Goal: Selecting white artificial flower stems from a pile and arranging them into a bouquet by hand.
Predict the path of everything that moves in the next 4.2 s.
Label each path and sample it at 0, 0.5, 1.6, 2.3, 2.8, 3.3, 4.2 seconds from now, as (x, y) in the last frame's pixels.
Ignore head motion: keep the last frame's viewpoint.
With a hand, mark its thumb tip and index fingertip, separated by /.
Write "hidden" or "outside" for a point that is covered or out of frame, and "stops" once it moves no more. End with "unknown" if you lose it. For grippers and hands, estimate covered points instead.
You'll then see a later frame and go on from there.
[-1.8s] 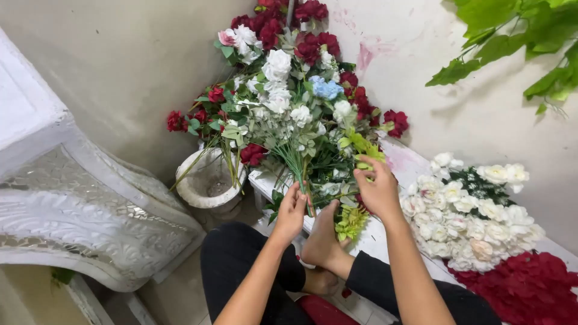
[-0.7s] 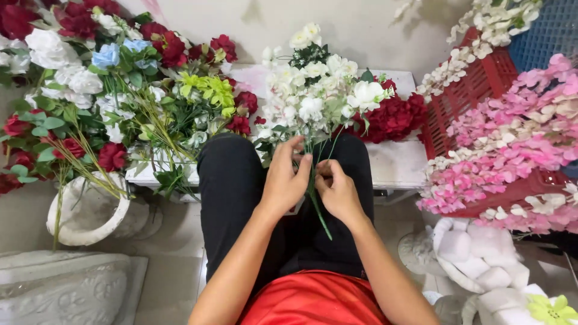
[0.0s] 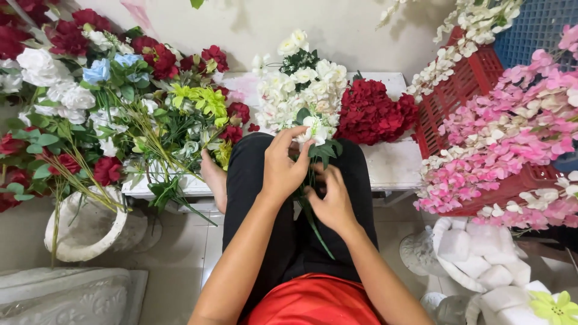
white artificial flower bunch with green stems: (313, 158) (300, 152) (302, 153) (298, 148) (307, 146) (307, 140) (303, 124)
left hand: (310, 141)/(309, 127) (307, 134)/(302, 131) (307, 137)/(301, 140) (284, 119)/(265, 101) (305, 148)/(303, 146) (301, 135)/(298, 141) (289, 121)/(276, 144)
right hand: (307, 190)/(312, 168) (310, 143)/(313, 142) (304, 147)/(305, 161) (289, 167)/(297, 173) (305, 162)/(302, 162) (298, 179)/(303, 179) (296, 173)/(310, 153)

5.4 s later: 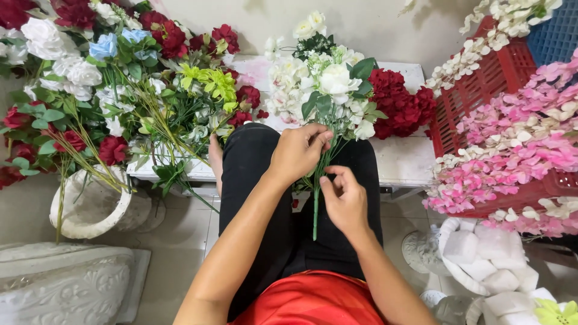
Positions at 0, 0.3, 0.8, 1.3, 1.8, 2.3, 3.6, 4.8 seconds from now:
white artificial flower bunch with green stems: (331, 126) (330, 129) (327, 132) (323, 140) (325, 146) (325, 157) (340, 160) (334, 156)
left hand: (327, 135)/(329, 142) (329, 141)/(331, 149) (326, 141)/(329, 152) (310, 126)/(311, 135) (320, 134)/(315, 143) (311, 130)/(308, 136) (328, 144)/(322, 147) (319, 143)/(319, 143)
right hand: (324, 181)/(326, 173) (345, 110)/(337, 107) (334, 109)/(331, 113) (327, 134)/(323, 137) (324, 146)/(320, 149) (315, 195)/(324, 205) (334, 200)/(335, 199) (350, 131)/(349, 127)

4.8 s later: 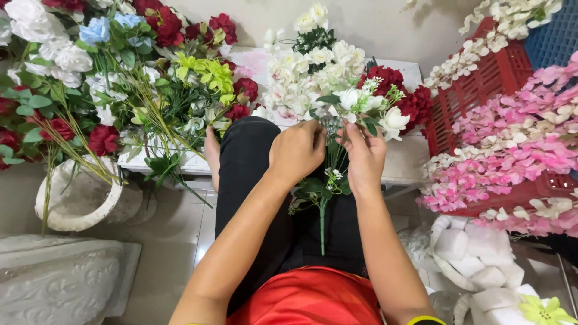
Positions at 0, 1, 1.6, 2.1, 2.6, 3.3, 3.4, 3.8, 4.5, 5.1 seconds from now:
white artificial flower bunch with green stems: (334, 149) (329, 156) (329, 156) (326, 156) (332, 161) (338, 158) (338, 156) (336, 155) (330, 160) (322, 163)
left hand: (320, 135)/(319, 135) (314, 129)/(330, 107) (326, 126)/(325, 119) (320, 119)/(317, 118) (320, 114)/(311, 106) (327, 143)/(322, 108) (327, 145)/(321, 108) (326, 144)/(312, 97) (338, 122)/(343, 111) (336, 123)/(332, 125)
right hand: (352, 124)/(350, 119) (341, 137)/(340, 133) (332, 138)/(324, 149) (322, 143)/(318, 151) (323, 202)/(325, 208) (324, 197)/(331, 203) (323, 198)/(330, 204) (352, 178)/(349, 155) (346, 145)/(341, 138) (331, 143)/(339, 145)

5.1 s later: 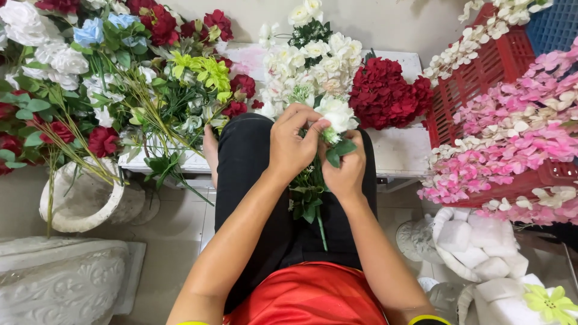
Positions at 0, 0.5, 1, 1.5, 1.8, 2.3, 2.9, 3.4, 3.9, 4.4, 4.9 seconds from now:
white artificial flower bunch with green stems: (316, 161) (314, 161) (315, 162) (317, 160) (316, 162) (316, 164) (321, 159) (321, 160) (320, 155) (317, 168) (334, 172)
left hand: (329, 120)/(324, 122) (312, 110)/(307, 115) (316, 117)/(315, 118) (302, 128)/(315, 123) (326, 129)/(324, 124) (326, 128)/(315, 132) (317, 116)/(309, 124) (318, 117)/(309, 125) (306, 110)/(290, 97) (333, 120)/(335, 92) (338, 127)/(320, 139)
right hand: (325, 140)/(332, 142) (329, 162)/(335, 154) (329, 155)/(322, 149) (327, 145)/(326, 144) (319, 159)/(325, 147) (318, 161)/(317, 160) (314, 168)/(314, 168) (321, 190)/(321, 175) (331, 154)/(331, 151) (325, 152)/(322, 142) (340, 148)/(339, 146)

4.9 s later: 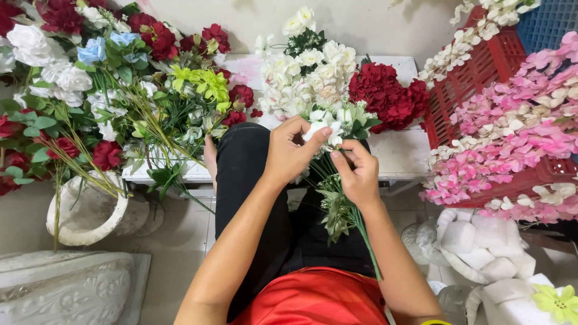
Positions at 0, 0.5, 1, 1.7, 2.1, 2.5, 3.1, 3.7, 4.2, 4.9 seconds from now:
white artificial flower bunch with green stems: (330, 176) (324, 179) (326, 184) (323, 183) (323, 181) (321, 185) (320, 187) stops
left hand: (330, 132)/(313, 144) (320, 124)/(316, 125) (343, 145)/(323, 147) (328, 139)/(316, 149) (323, 135)/(313, 147) (309, 139)/(317, 117) (326, 132)/(325, 124) (326, 135)/(322, 123) (313, 120)/(309, 121) (329, 152)/(323, 151)
right hand: (335, 152)/(334, 151) (328, 160)/(329, 166) (338, 168)/(338, 171) (324, 175)/(332, 179) (324, 204)/(330, 203) (319, 204)/(324, 178) (339, 136)/(337, 141) (326, 143)/(321, 147) (314, 151)/(314, 155) (326, 183)/(326, 186)

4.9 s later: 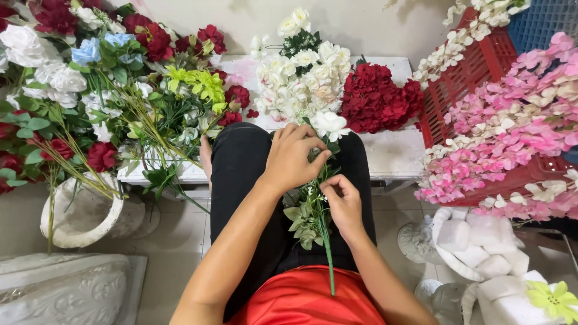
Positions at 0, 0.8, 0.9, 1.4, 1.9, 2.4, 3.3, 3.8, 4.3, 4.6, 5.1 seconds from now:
white artificial flower bunch with green stems: (314, 191) (311, 192) (313, 190) (312, 195) (323, 178) (318, 194) (319, 199) (321, 198) stops
left hand: (327, 154)/(321, 153) (318, 149)/(314, 152) (315, 144)/(312, 149) (328, 160)/(318, 162) (310, 133)/(297, 136) (302, 152)/(314, 112) (315, 133)/(305, 141) (325, 153)/(317, 135) (319, 143)/(316, 138) (324, 150)/(309, 139) (318, 152)/(312, 160)
right hand: (323, 186)/(323, 189) (315, 213)/(319, 217) (319, 206)/(321, 208) (308, 165)/(307, 161) (335, 142)/(330, 137) (322, 156)/(329, 148) (314, 157)/(312, 163) (317, 159)/(317, 163) (320, 195)/(326, 197) (328, 197)/(328, 200) (332, 195)/(332, 198)

